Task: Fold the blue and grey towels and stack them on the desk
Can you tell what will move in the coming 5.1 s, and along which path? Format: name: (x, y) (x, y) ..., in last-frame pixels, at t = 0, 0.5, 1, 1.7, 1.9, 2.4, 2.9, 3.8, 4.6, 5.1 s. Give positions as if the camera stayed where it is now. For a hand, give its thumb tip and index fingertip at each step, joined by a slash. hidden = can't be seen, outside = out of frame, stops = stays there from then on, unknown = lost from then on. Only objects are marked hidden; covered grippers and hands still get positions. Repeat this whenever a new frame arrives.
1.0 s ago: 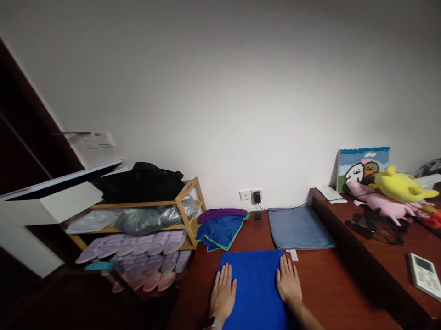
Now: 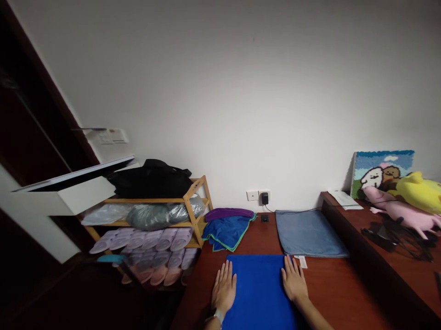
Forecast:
bright blue square towel: (259, 293) (259, 293) (259, 293) (259, 293) (259, 293) (259, 293) (259, 293) (259, 293) (261, 300) outside
left hand: (234, 276)/(232, 262) (280, 269)/(279, 257) (245, 268)/(242, 254) (220, 288)/(220, 272) (270, 309)/(270, 285) (223, 306)/(220, 289) outside/(287, 308) outside outside outside
right hand: (283, 271)/(287, 258) (285, 273)/(286, 259) (284, 271)/(288, 259) (288, 272)/(291, 259) (291, 301)/(293, 282) (292, 309)/(295, 289) (294, 326)/(294, 303) outside outside outside

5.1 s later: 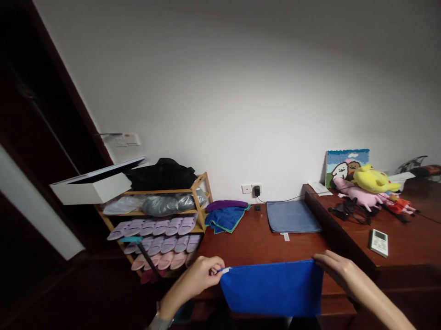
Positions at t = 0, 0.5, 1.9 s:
bright blue square towel: (273, 290) (303, 276) (288, 212)
left hand: (224, 271)/(226, 272) (259, 233)/(257, 236) (270, 220)/(272, 219)
right hand: (320, 262)/(311, 259) (345, 235)/(341, 237) (314, 217)/(310, 215)

